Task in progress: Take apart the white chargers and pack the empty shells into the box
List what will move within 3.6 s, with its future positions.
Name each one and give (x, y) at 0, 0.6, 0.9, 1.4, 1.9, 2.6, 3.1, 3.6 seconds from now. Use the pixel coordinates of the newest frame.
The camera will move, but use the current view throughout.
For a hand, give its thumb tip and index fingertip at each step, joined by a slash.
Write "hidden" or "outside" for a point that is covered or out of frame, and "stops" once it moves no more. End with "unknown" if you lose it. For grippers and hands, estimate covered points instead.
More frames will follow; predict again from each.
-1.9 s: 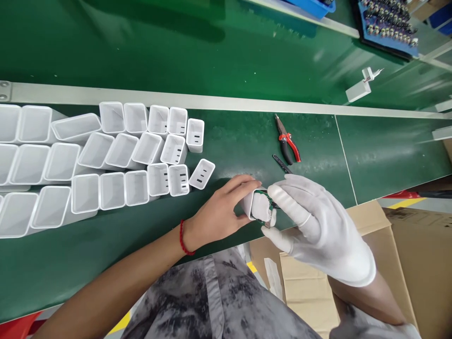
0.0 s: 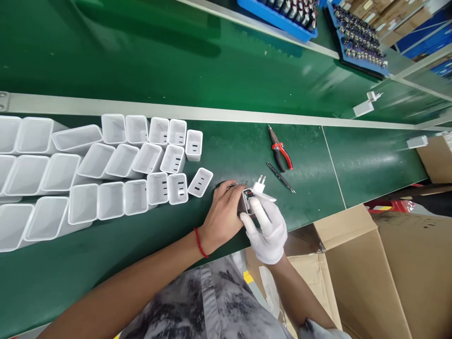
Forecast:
white charger shell: (244, 202) (253, 197) (253, 191) (226, 218) (292, 235) (369, 216) (324, 141) (363, 140)
charger circuit board with plug cap: (249, 201) (274, 192) (272, 186) (224, 202) hidden (397, 194) (336, 126) (382, 120)
left hand: (243, 206)/(248, 190) (227, 226)/(228, 200) (220, 220)/(226, 199) (236, 219)/(235, 187) (241, 221)/(247, 199) (245, 228)/(252, 194) (196, 218)/(201, 207) outside/(293, 328)
right hand: (248, 215)/(256, 201) (259, 204)/(260, 190) (258, 201)/(258, 186) (241, 218)/(249, 205) (256, 220)/(245, 189) (284, 186)/(279, 180) (324, 140)/(328, 135) (241, 184)/(239, 156)

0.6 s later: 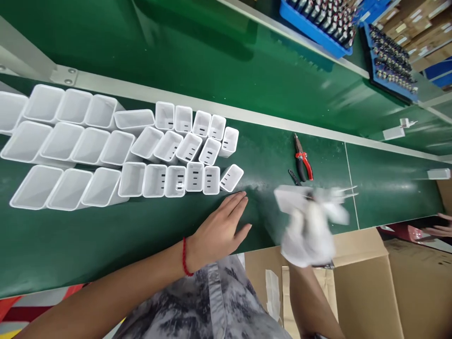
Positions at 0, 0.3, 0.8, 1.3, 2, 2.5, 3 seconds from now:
white charger shell: (290, 199) (295, 192) (291, 211) (376, 233) (445, 230) (349, 157) (433, 160)
charger circuit board with plug cap: (314, 197) (317, 191) (292, 196) hidden outside (365, 144) outside
left hand: (249, 223)/(252, 199) (243, 217)/(250, 198) (258, 218)/(263, 187) (264, 221)/(273, 200) (266, 228)/(278, 197) (228, 210)/(235, 200) (338, 334)/(338, 325)
right hand: (280, 207)/(286, 194) (280, 204)/(286, 190) (265, 218)/(284, 206) (288, 222)/(274, 190) (313, 194)/(306, 187) (347, 156)/(351, 151) (266, 185)/(270, 158)

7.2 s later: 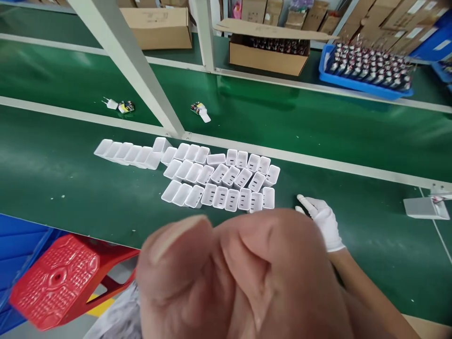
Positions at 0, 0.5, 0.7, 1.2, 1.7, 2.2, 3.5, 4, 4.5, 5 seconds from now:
white charger shell: (268, 198) (268, 198) (272, 195) (283, 213) (281, 220) (283, 221) (294, 224) (293, 224) (292, 224) (300, 230)
charger circuit board with plug cap: (201, 111) (201, 111) (201, 111) (201, 111) (201, 111) (236, 99) (360, 207) (333, 219) (332, 230) (334, 232)
right hand: (299, 208)/(295, 197) (294, 210)/(293, 195) (275, 210)/(271, 202) (299, 219)/(288, 206) (235, 112)/(248, 99) (250, 124)/(252, 121) (332, 220)/(338, 187) (350, 244)/(380, 215) (353, 241)/(354, 211) unknown

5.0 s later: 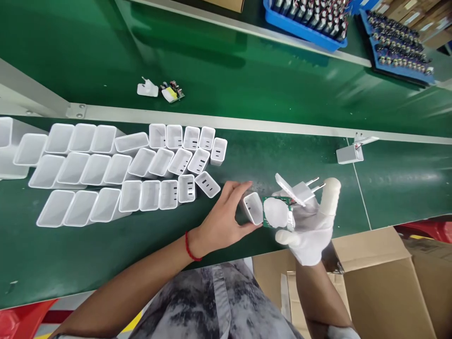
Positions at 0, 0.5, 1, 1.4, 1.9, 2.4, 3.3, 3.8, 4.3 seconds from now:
white charger shell: (252, 208) (258, 210) (260, 209) (261, 212) (263, 211) (263, 209) (266, 206) (262, 196) (262, 183)
charger circuit board with plug cap: (283, 204) (285, 204) (288, 216) (282, 216) (279, 213) (275, 209) (270, 204) (260, 187) (270, 177)
left hand: (257, 220)/(256, 191) (256, 224)/(249, 213) (261, 221)/(268, 195) (261, 222)/(275, 194) (263, 220)/(279, 195) (262, 218)/(277, 193) (266, 218)/(272, 194) (251, 216)/(258, 187) (244, 210)/(251, 191)

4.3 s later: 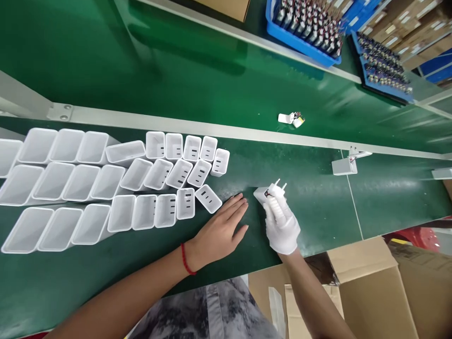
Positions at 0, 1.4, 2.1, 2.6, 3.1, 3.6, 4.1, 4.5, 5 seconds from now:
white charger shell: (263, 197) (272, 193) (358, 167) stops
charger circuit board with plug cap: (273, 192) (264, 185) (364, 157) stops
white charger shell: (208, 199) (208, 199) (208, 199) (208, 199) (208, 199) (208, 199) (218, 202) (253, 214) (257, 220)
charger circuit board with plug cap: (295, 120) (295, 120) (295, 120) (295, 120) (413, 77) (332, 184) (302, 237) (290, 221) (283, 221)
left hand: (245, 224)/(252, 204) (262, 222)/(268, 197) (255, 221)/(265, 208) (252, 219)/(266, 206) (257, 221)/(267, 205) (212, 226)/(214, 213) (225, 223)/(227, 217) (241, 226)/(249, 215) (259, 236)/(270, 204)
right hand: (272, 206)/(278, 194) (272, 202)/(283, 185) (359, 170)/(365, 166) (344, 123)/(348, 120) (359, 113)/(359, 111) (354, 171)/(308, 164) (311, 218)/(299, 188) (301, 236)/(305, 192) (287, 238)/(316, 196)

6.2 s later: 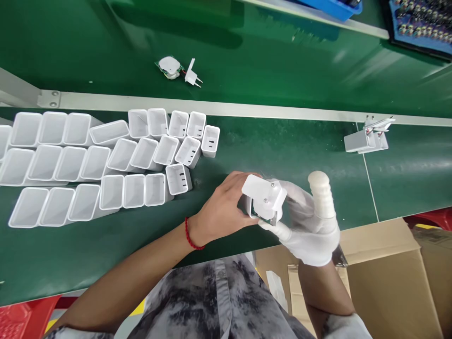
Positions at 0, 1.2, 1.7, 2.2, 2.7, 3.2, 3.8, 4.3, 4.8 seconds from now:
white charger shell: (250, 205) (255, 209) (252, 210) (253, 203) (248, 192) (261, 174) (311, 176) (419, 170) (386, 144)
charger circuit board with plug cap: (266, 204) (261, 207) (258, 203) (259, 196) (241, 182) (265, 163) (321, 156) outside (405, 130)
left hand: (262, 209)/(265, 185) (269, 217)/(270, 191) (269, 214)/(269, 189) (262, 206)/(264, 183) (240, 212)/(246, 176) (228, 204)/(236, 179) (229, 204)/(235, 178) (232, 207)/(235, 179) (229, 204)/(235, 178)
right hand: (265, 222)/(323, 174) (258, 232)/(294, 169) (261, 205)/(261, 175) (263, 207)/(278, 179) (249, 197)/(247, 181) (273, 184)/(273, 171) (323, 178)/(324, 158) (414, 174)/(437, 171) (431, 135)/(418, 131)

